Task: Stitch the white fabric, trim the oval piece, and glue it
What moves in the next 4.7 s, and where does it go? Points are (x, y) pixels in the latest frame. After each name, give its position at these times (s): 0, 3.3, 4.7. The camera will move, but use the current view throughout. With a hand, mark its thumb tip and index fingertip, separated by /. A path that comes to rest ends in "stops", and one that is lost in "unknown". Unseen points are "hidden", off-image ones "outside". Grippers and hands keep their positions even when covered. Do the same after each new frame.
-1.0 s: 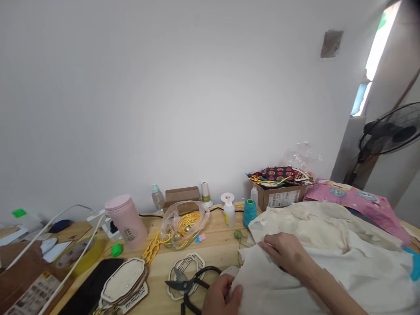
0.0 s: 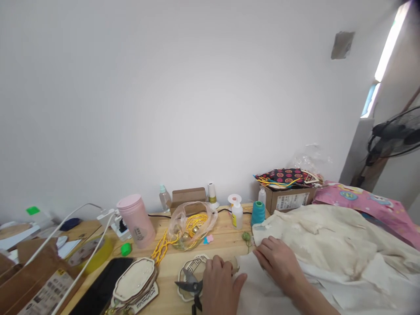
white fabric sheet: (315, 290) (306, 232) (306, 232)
white oval piece: (230, 263) (234, 241) (227, 239)
glue bottle with yellow label: (237, 215) (288, 208) (239, 188)
left hand: (240, 273)/(234, 272) (217, 225)/(240, 226) (203, 233)/(214, 220)
right hand: (258, 246)/(259, 256) (284, 215)/(292, 199) (234, 183)/(239, 185)

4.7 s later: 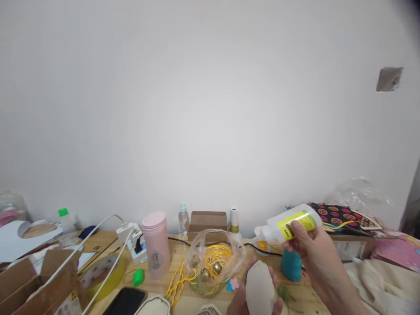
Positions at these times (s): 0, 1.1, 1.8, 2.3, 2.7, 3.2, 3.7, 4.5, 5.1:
white oval piece: (260, 289) (278, 294) (271, 304) (264, 309) outside (295, 297) (277, 296) (284, 302) (286, 306)
glue bottle with yellow label: (290, 225) (302, 281) (298, 284) (294, 295) (314, 273) (313, 281) (333, 274) (325, 271) (314, 271)
left hand: (239, 278)/(251, 261) (273, 297)/(275, 275) (258, 277)/(266, 276) (258, 281)/(265, 281) (252, 270)/(250, 304) (297, 292)/(298, 286) (264, 284)/(266, 283) (278, 308)/(272, 281) unknown
right hand: (287, 218)/(288, 220) (310, 268)/(292, 268) (293, 267)/(291, 274) (285, 280)/(288, 279) (324, 270)/(304, 261) (321, 264)/(305, 262) (342, 266)/(327, 257) (323, 264)/(319, 254) (299, 272)/(307, 266)

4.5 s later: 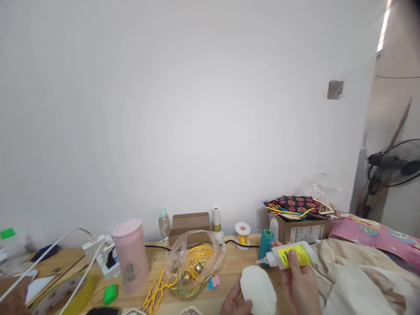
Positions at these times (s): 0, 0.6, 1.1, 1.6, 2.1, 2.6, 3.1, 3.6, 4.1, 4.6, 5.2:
white oval piece: (259, 290) (260, 294) (262, 297) (267, 301) (265, 299) stops
glue bottle with yellow label: (290, 255) (282, 258) (282, 256) (282, 258) (279, 261) (283, 259) stops
right hand: (288, 250)/(287, 242) (269, 261)/(276, 254) (270, 260)/(275, 253) (270, 261)/(274, 250) (265, 268)/(272, 257) (270, 265)/(276, 255) (270, 265)/(276, 253) (269, 265)/(276, 253) (267, 267)/(275, 258) stops

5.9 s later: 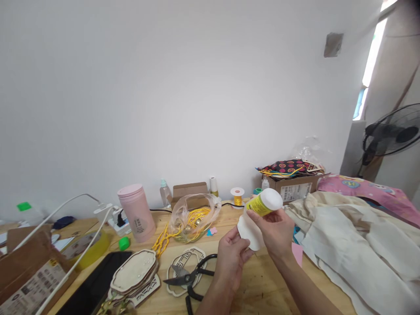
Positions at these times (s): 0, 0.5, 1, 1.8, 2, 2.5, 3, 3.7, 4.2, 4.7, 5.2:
white oval piece: (251, 232) (253, 232) (252, 231) (251, 231) (252, 232) (251, 232) (251, 228) (251, 227) (239, 228) stops
glue bottle with yellow label: (263, 204) (266, 202) (267, 202) (262, 204) (266, 201) (259, 205) (279, 196) (276, 198) (283, 198) (267, 206) (267, 205)
left hand: (253, 240)/(250, 224) (253, 239)/(250, 223) (253, 238)/(250, 223) (253, 239)/(251, 223) (253, 239)/(251, 223) (252, 238)/(251, 223) (250, 236)/(246, 219) (250, 235)/(245, 218) (240, 228)/(234, 219) (234, 225)/(233, 221) (238, 225)/(236, 221)
right hand: (249, 208)/(257, 200) (250, 208)/(259, 202) (252, 206)/(261, 200) (250, 208)/(257, 199) (251, 208)/(258, 200) (247, 211)/(253, 200) (265, 200)/(272, 196) (261, 201)/(271, 195) (273, 196)/(278, 192) (249, 209)/(254, 200) (251, 207)/(257, 201)

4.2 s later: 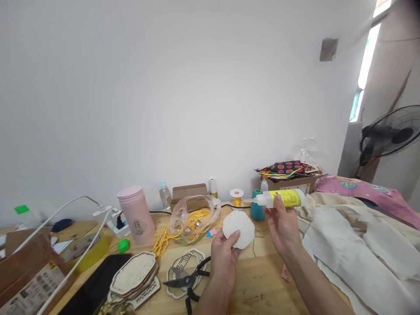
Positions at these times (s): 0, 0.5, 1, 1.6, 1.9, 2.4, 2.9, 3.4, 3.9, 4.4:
glue bottle with yellow label: (281, 199) (266, 207) (266, 206) (267, 206) (267, 206) (267, 206) (266, 206) (256, 212) (260, 210) (256, 212)
right hand: (272, 197)/(276, 193) (248, 210)/(253, 201) (250, 209)/(256, 203) (250, 208)/(256, 203) (251, 207)/(257, 203) (249, 208)/(255, 204) (248, 208)/(255, 204) (242, 213)/(249, 209) stops

